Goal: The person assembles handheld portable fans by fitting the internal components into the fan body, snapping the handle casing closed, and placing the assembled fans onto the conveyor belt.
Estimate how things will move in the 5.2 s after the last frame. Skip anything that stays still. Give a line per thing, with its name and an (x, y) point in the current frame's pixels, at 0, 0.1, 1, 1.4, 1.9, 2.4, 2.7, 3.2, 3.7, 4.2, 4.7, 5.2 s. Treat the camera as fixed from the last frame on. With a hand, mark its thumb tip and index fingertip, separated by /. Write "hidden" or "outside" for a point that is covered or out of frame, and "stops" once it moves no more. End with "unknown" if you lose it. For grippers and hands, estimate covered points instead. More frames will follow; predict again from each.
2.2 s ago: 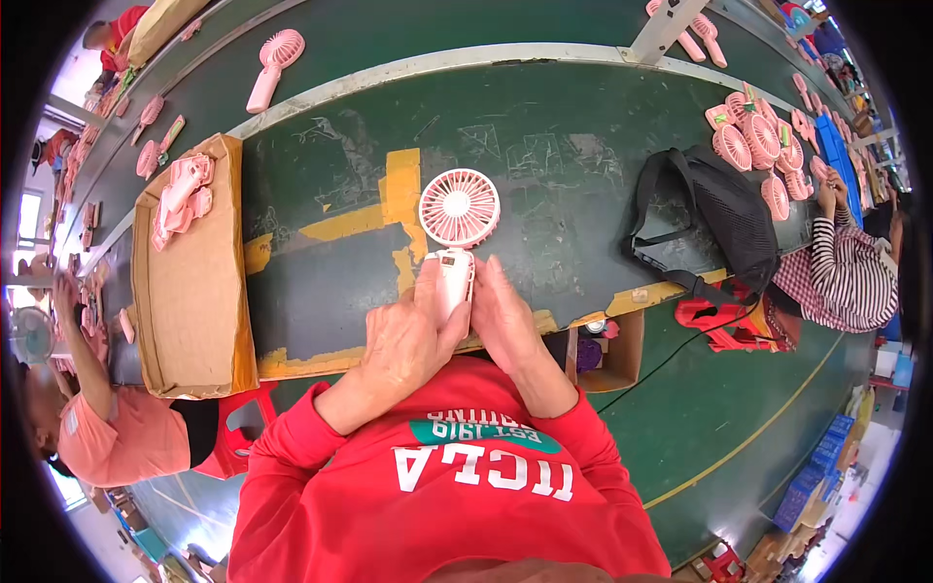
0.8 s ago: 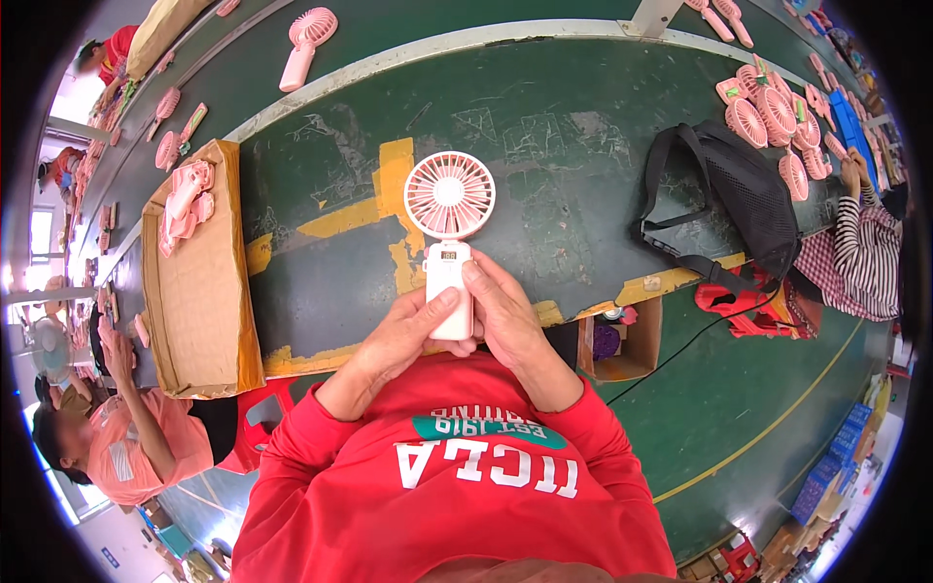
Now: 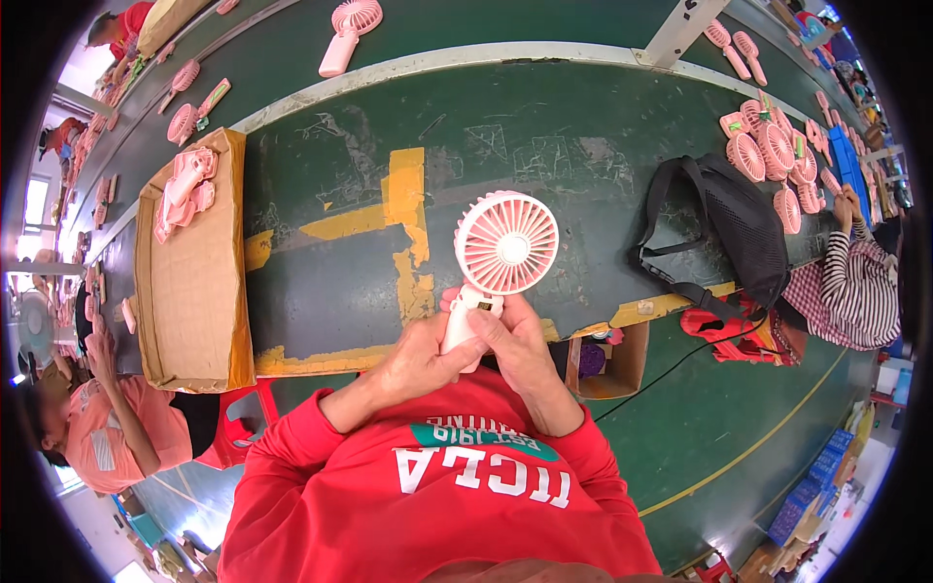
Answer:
pink handheld fan: (494, 271) (494, 270) (490, 248) (436, 133) outside outside stops
pink handheld fan: (189, 120) (189, 120) (189, 120) (189, 120) (189, 120) (252, 73) (338, 42) (487, 176) (546, 226) (472, 295) (597, 423) (727, 500)
left hand: (480, 343)/(470, 345) (480, 342)/(471, 346) (485, 331)/(483, 332) (404, 187)/(411, 191) (317, 62)/(308, 57) (266, 78)/(255, 79) (276, 75)/(274, 72) (437, 273)/(441, 262) (426, 185)/(406, 138) (357, 207)/(355, 177) (417, 247)/(429, 202) (477, 254)/(482, 212)
right hand: (479, 308)/(468, 281) (472, 312)/(463, 284) (481, 280)/(471, 266) (476, 185)/(469, 180) (481, 174)/(474, 165) (474, 170)/(471, 162) (460, 172)/(462, 165) (447, 251)/(447, 216) (456, 285)/(466, 265) (461, 294)/(471, 287) (444, 332)/(436, 329) (470, 333)/(463, 322)

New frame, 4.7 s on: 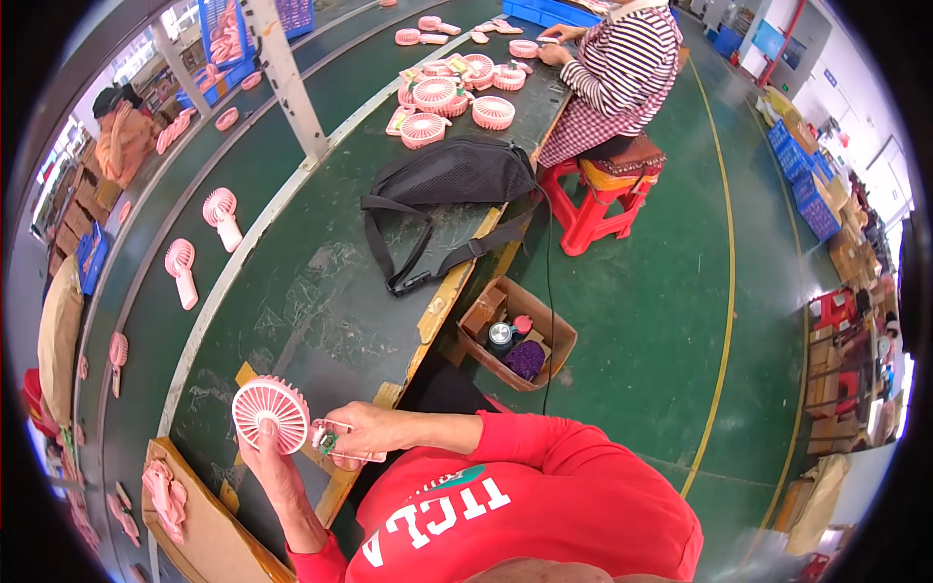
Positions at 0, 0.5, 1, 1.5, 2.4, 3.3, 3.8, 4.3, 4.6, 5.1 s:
pink handheld fan: (286, 421) (313, 402) (326, 390) (304, 411) (299, 393) (307, 392) stops
left hand: (261, 418)/(256, 390) (283, 395)/(277, 370) (304, 384)/(290, 363) (305, 394)/(283, 377) (335, 415)/(336, 412) (335, 416)/(332, 417) (336, 419)/(332, 412) (349, 433)/(338, 404) (344, 428)/(340, 404) (347, 417)/(343, 408)
right hand: (335, 450)/(334, 452) (343, 437)/(337, 435) (366, 426)/(350, 410) (365, 419)/(348, 414) (348, 373)/(344, 398) (356, 388)/(351, 400) (359, 391)/(355, 400) (359, 416)/(348, 403) stops

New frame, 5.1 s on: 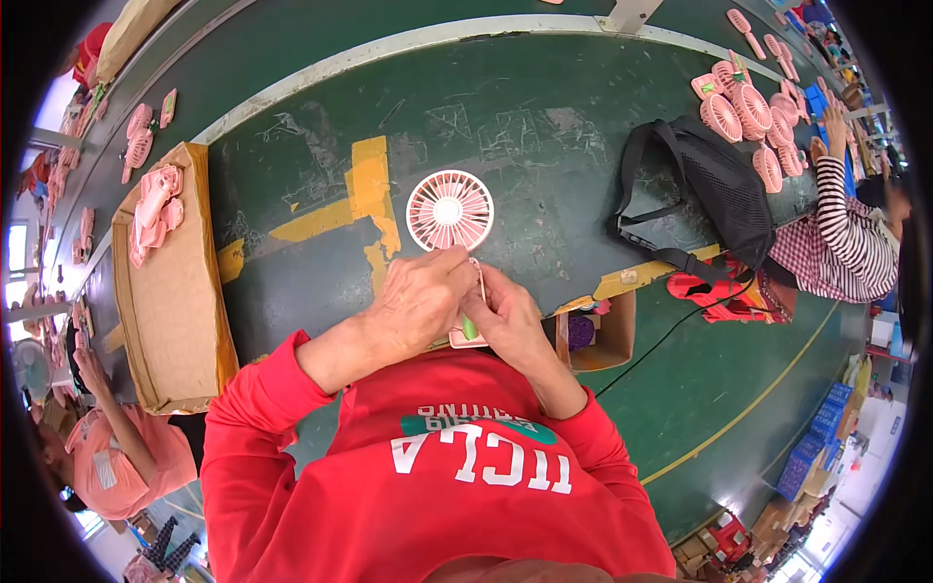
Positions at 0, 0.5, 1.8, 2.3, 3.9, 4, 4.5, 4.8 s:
pink handle cover: hidden hidden hidden (125, 276) (444, 298) stops
left hand: (459, 292)/(466, 282) (450, 283)/(470, 253) (178, 179)/(154, 168) (185, 248)/(175, 237) (447, 319)/(411, 267) stops
right hand: (462, 294)/(458, 268) (467, 269)/(454, 270) (489, 241)/(479, 255) (490, 241)/(479, 250) (463, 277)/(439, 248) (461, 281)/(439, 245) (457, 287)/(440, 250) (451, 282)/(441, 250)

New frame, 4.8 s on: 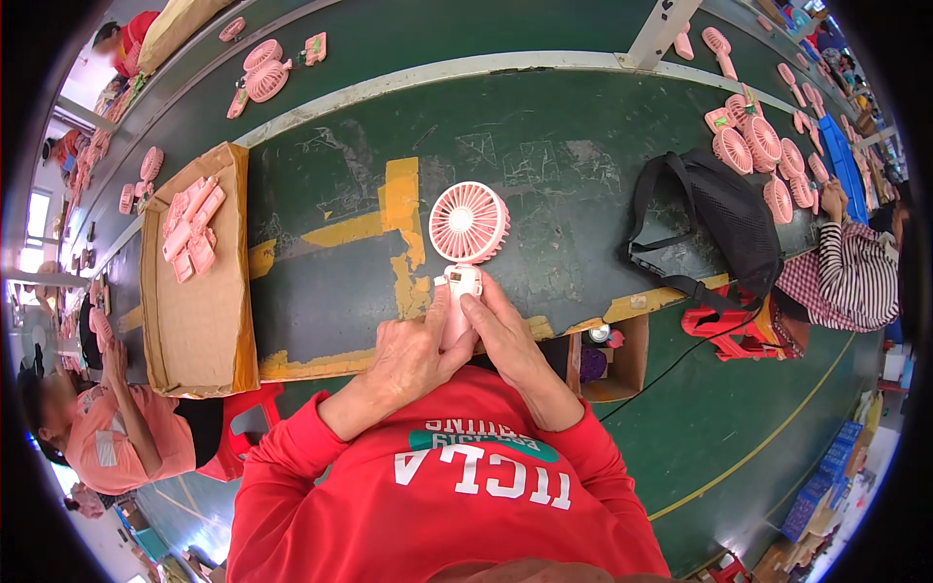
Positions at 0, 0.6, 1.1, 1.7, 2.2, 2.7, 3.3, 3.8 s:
pink handheld fan: (466, 254) (468, 256) (481, 263) (479, 234) (423, 30) (465, 6) stops
pink handheld fan: (271, 79) (271, 79) (271, 79) (271, 79) (271, 79) (367, 60) (433, 127) (436, 277)
pink handle cover: (459, 302) (464, 306) (463, 319) (457, 286) (410, 49) (451, 28) stops
left hand: (462, 337)/(438, 283) (469, 344)/(446, 288) (478, 331)/(473, 332) (469, 300)/(469, 303) (427, 75)/(413, 51) (358, 57)/(344, 31) (390, 88)/(393, 103) (397, 326)/(389, 267)
right hand: (469, 296)/(462, 267) (473, 293)/(466, 270) (481, 299)/(469, 273) (483, 263)/(470, 250) (498, 178)/(491, 176) (495, 186)/(488, 185) (496, 176)/(489, 174) (439, 197)/(415, 175)

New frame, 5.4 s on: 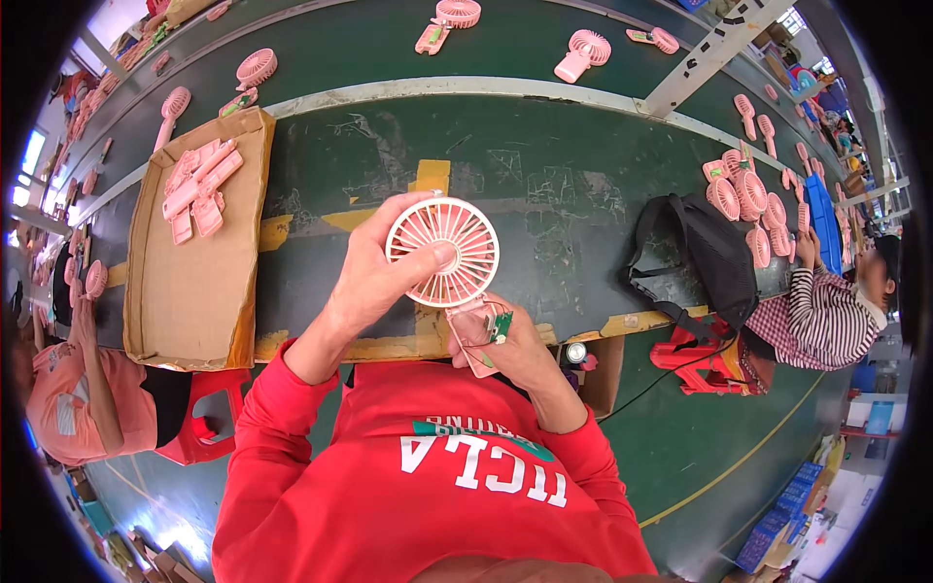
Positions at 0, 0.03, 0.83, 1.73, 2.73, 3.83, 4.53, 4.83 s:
pink handheld fan: (453, 277) (454, 277) (460, 260) (471, 261) (471, 260) (474, 261) (457, 252) (459, 257)
left hand: (448, 249)/(435, 201) (448, 248)/(436, 202) (474, 308)/(462, 294) (452, 291)/(445, 290) (451, 310)/(472, 286) (443, 306)/(459, 288) (452, 321)/(458, 306) (269, 215)/(265, 204)
right hand: (460, 316)/(451, 312) (459, 315)/(452, 313) (465, 301)/(462, 304) (493, 274)/(464, 285) (485, 289)/(464, 286) (479, 279)/(462, 289) (482, 280)/(469, 281) (489, 278)/(472, 284)

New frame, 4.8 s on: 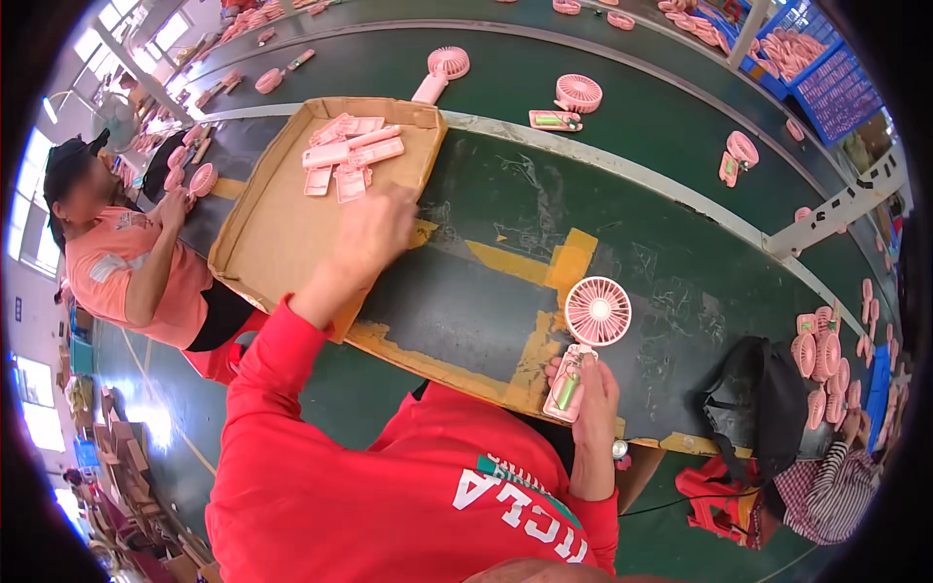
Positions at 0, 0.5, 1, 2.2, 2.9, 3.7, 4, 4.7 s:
pink handle cover: hidden (353, 160) (518, 328) (554, 372) stops
left hand: (416, 214)/(416, 202) (344, 185)/(342, 170) (499, 348)/(502, 311) (547, 399)/(544, 344) (545, 403)/(547, 349) (543, 403)/(553, 347) stops
right hand: (590, 356)/(571, 354) (588, 352)/(569, 346) (584, 350)/(566, 344) (569, 379)/(565, 339) (565, 383)/(565, 341) (564, 369)/(569, 338) stops

